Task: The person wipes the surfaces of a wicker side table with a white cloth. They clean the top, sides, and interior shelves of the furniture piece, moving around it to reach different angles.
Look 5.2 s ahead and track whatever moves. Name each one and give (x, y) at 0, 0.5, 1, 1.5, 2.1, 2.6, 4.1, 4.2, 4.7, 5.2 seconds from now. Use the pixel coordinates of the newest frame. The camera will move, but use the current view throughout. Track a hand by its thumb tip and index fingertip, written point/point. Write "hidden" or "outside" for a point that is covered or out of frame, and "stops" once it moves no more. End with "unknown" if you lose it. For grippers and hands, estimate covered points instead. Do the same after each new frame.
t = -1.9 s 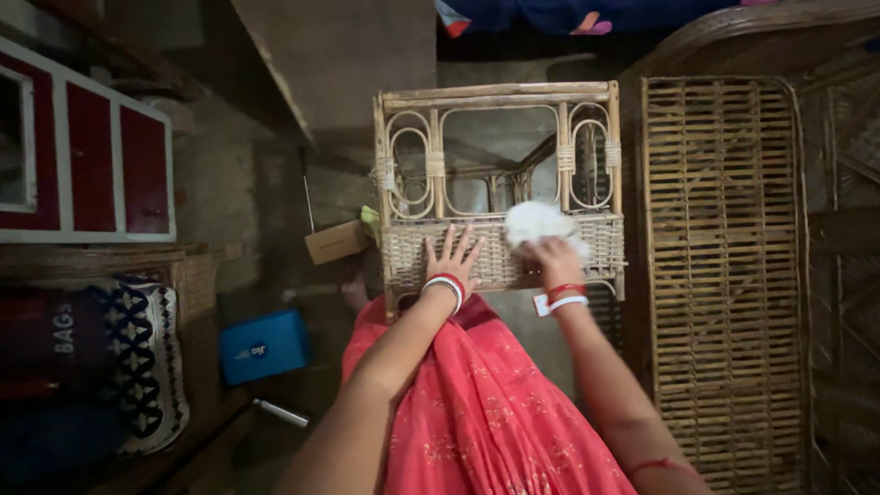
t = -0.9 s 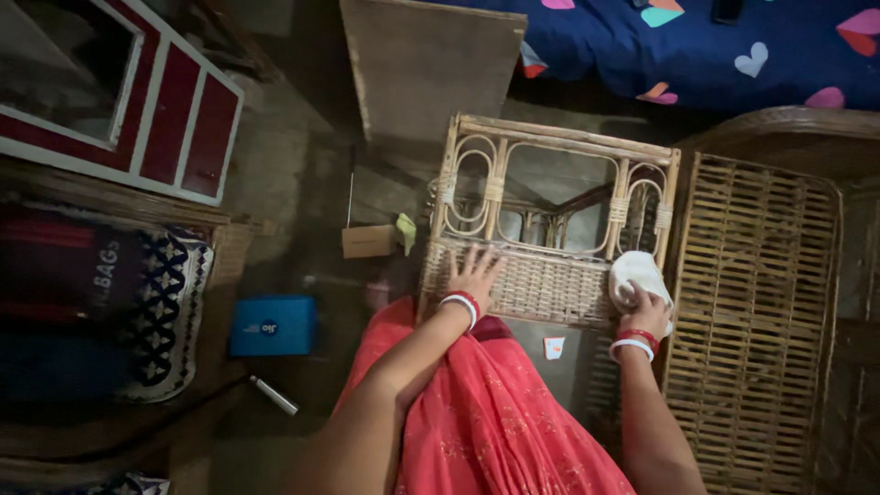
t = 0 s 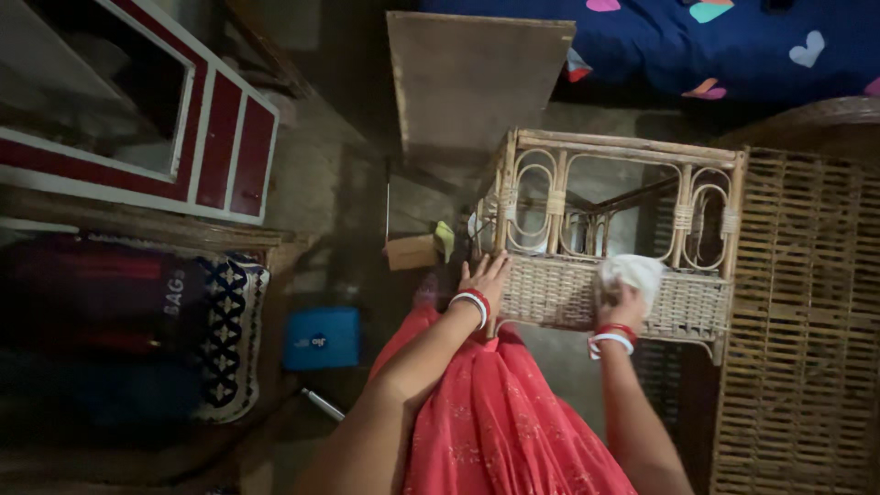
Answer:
white cloth: (631, 281) (573, 263) (532, 264) (596, 286) (591, 278) (522, 262) (508, 300) (507, 302) (499, 294) (513, 277)
left hand: (493, 314)/(508, 260) (482, 301)/(507, 258) (480, 299)/(504, 260) (477, 300)/(506, 258) (484, 299)/(490, 251) (484, 288)/(489, 244) (490, 298)/(500, 261) (491, 296)/(500, 262) (484, 298)/(491, 270) (467, 290)/(474, 267)
right hand: (607, 299)/(615, 275) (564, 290)/(569, 273) (515, 293)/(517, 269) (573, 285)/(583, 276) (567, 277)/(577, 267) (496, 281)/(498, 260) (469, 327)/(472, 308) (464, 333)/(468, 313) (487, 326)/(486, 311) (532, 282)/(535, 269)

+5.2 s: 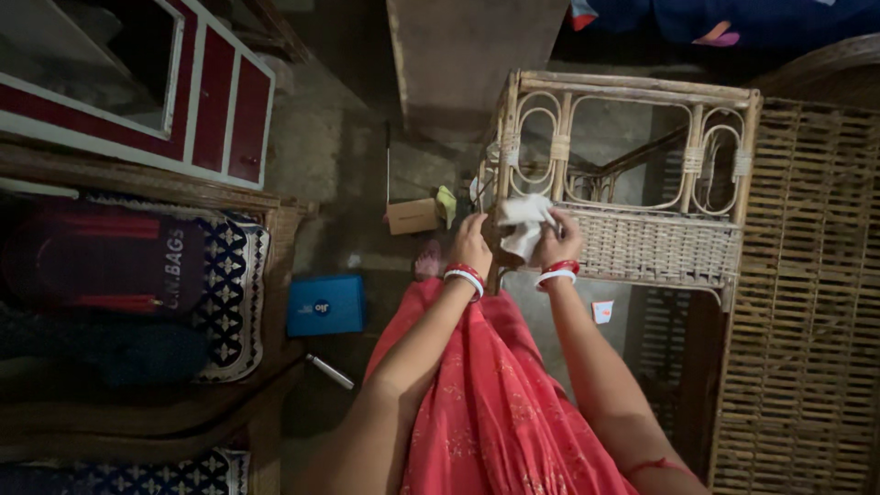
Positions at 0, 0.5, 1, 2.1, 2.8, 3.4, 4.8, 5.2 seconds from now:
white cloth: (524, 224) (506, 267) (526, 216) (649, 248) (672, 225) (640, 226) (686, 259) (679, 256)
left hand: (478, 238)/(484, 214) (482, 240)/(487, 216) (507, 281)/(508, 237) (528, 282)/(532, 236) (545, 272)/(534, 224) (559, 287)/(558, 234) (560, 265)/(575, 232) (557, 265)/(573, 232)
right hand: (543, 228)/(546, 215) (523, 280)/(519, 268) (539, 239)/(539, 216) (640, 269)/(658, 240) (658, 248)/(671, 218) (636, 251)/(626, 216) (690, 271)/(691, 249) (667, 270)/(698, 245)

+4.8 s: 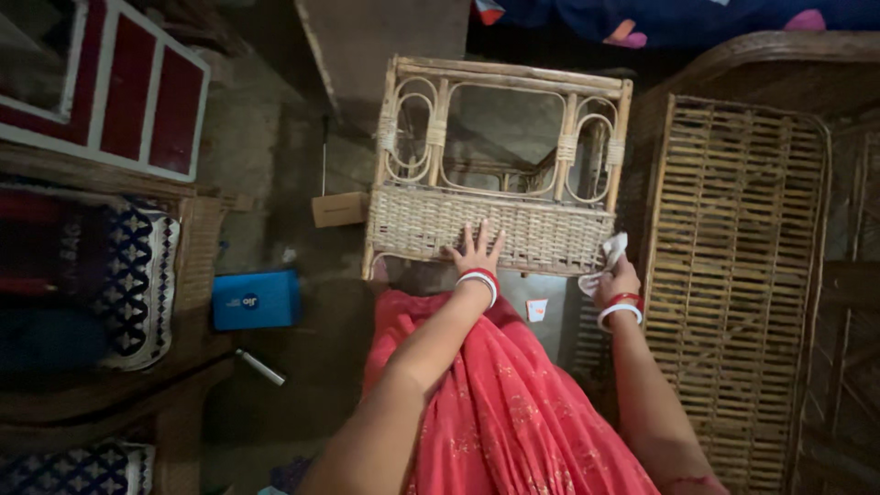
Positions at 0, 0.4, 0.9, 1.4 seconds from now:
white cloth: (606, 260) (600, 257) (632, 266) (554, 272)
right hand: (609, 272)/(612, 251) (589, 270)/(616, 247) (629, 283)/(655, 266) (558, 298)/(555, 279)

